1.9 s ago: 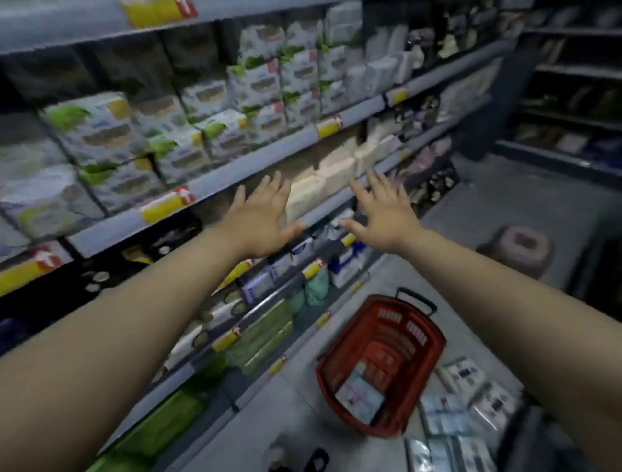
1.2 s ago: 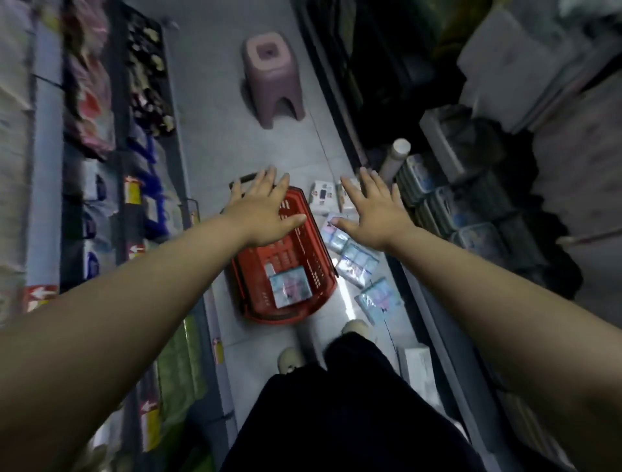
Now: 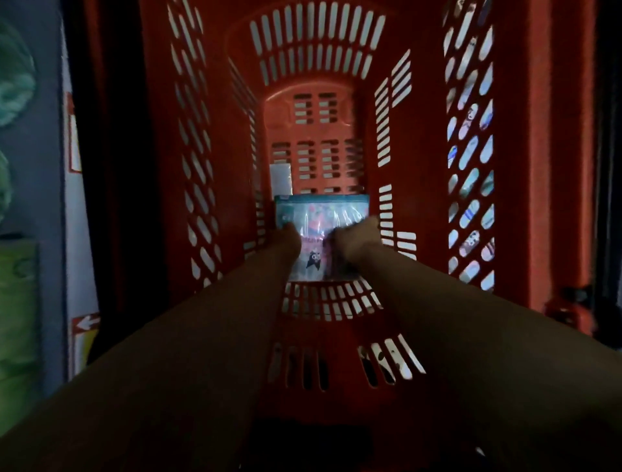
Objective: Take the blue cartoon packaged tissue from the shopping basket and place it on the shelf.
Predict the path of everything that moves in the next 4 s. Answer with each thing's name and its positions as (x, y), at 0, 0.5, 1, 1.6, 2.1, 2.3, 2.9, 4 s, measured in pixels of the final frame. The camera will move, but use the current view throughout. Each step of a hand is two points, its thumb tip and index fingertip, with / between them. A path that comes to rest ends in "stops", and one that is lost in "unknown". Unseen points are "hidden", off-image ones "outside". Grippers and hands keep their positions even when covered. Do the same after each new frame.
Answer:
blue cartoon tissue pack: (321, 236) (323, 190) hidden hidden hidden hidden hidden hidden
right hand: (335, 236)/(356, 229) (354, 161)/(393, 166) unknown

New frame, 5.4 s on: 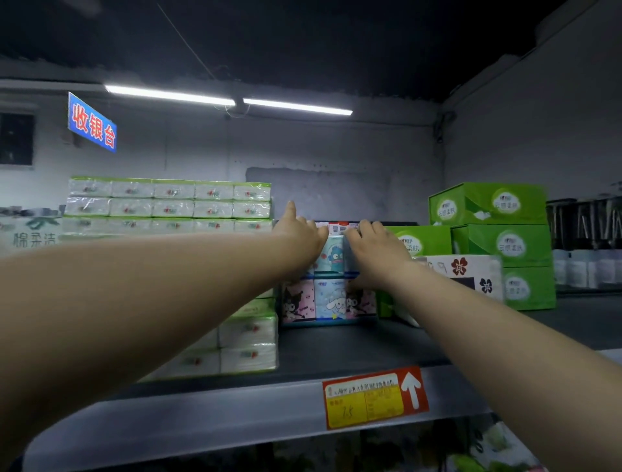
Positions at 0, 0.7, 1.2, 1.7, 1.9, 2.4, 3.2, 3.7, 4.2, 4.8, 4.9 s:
left hand: (299, 259)/(316, 225) (340, 275)/(333, 232) outside/(568, 424) unknown
right hand: (346, 281)/(349, 233) (348, 279)/(356, 225) outside unknown

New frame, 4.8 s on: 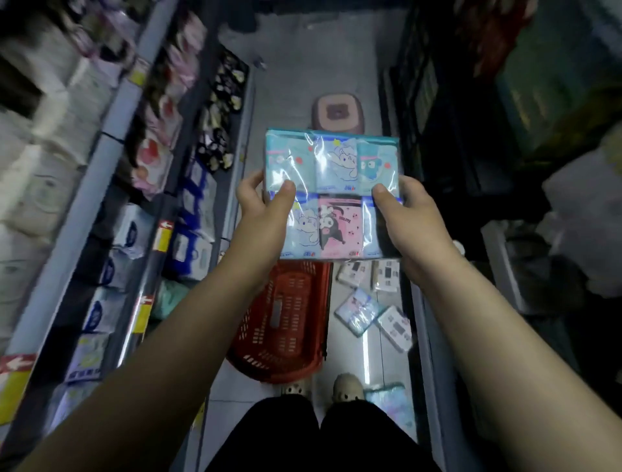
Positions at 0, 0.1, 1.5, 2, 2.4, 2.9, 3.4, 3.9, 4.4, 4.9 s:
blue cartoon tissue pack: (332, 196) (306, 171) hidden hidden hidden hidden hidden hidden hidden hidden
left hand: (285, 181)/(267, 168) (254, 162)/(233, 151) unknown
right hand: (370, 176)/(373, 175) (350, 148)/(350, 146) unknown

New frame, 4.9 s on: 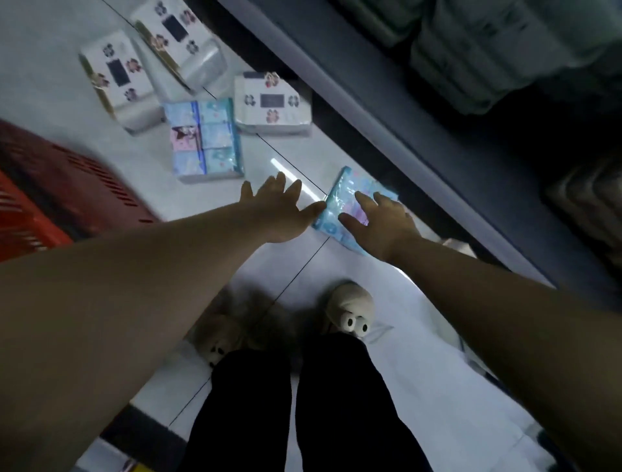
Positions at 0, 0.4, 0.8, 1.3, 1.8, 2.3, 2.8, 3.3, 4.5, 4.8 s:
blue cartoon tissue pack: (356, 207) (354, 213) (309, 208) hidden hidden hidden hidden hidden hidden hidden
left hand: (319, 200)/(296, 174) (334, 211)/(324, 217) (304, 209)/(297, 211) unknown
right hand: (340, 213)/(358, 189) (359, 213)/(387, 212) (338, 203)/(375, 211) unknown

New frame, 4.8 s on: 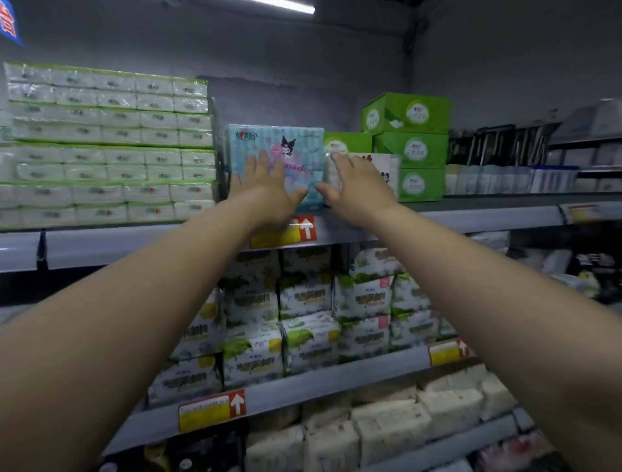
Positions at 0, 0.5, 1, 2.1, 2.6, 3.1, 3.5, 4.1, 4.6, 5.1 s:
blue cartoon tissue pack: outside outside outside outside outside outside outside outside outside (512, 337)
left hand: (304, 185)/(275, 152) (488, 374)/(449, 330) outside outside unknown
right hand: (315, 182)/(335, 154) (528, 379)/(538, 341) outside unknown

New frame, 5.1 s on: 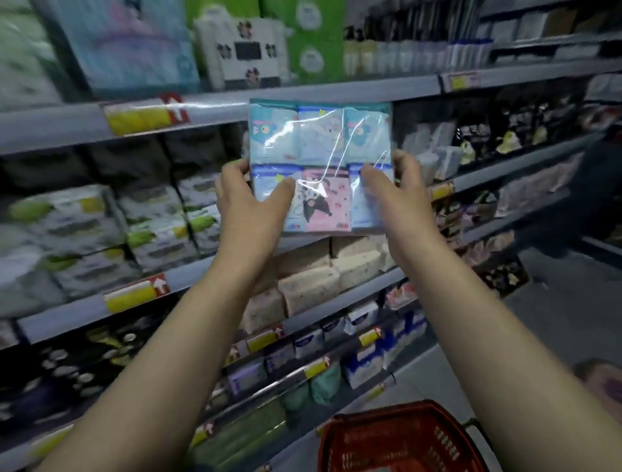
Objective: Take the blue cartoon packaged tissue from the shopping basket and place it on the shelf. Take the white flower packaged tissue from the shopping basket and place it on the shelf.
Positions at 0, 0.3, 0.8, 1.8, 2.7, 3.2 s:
blue cartoon tissue pack: (321, 167) (212, 92) outside (111, 20) hidden hidden
left hand: (293, 172)/(262, 160) (182, 100)/(151, 88) (88, 22)/outside (236, 138)/(219, 104) (497, 394)/(495, 356) outside
right hand: (361, 164)/(372, 155) (253, 95)/(276, 83) (159, 10)/outside (287, 151)/(301, 116) (535, 424)/(570, 406) outside

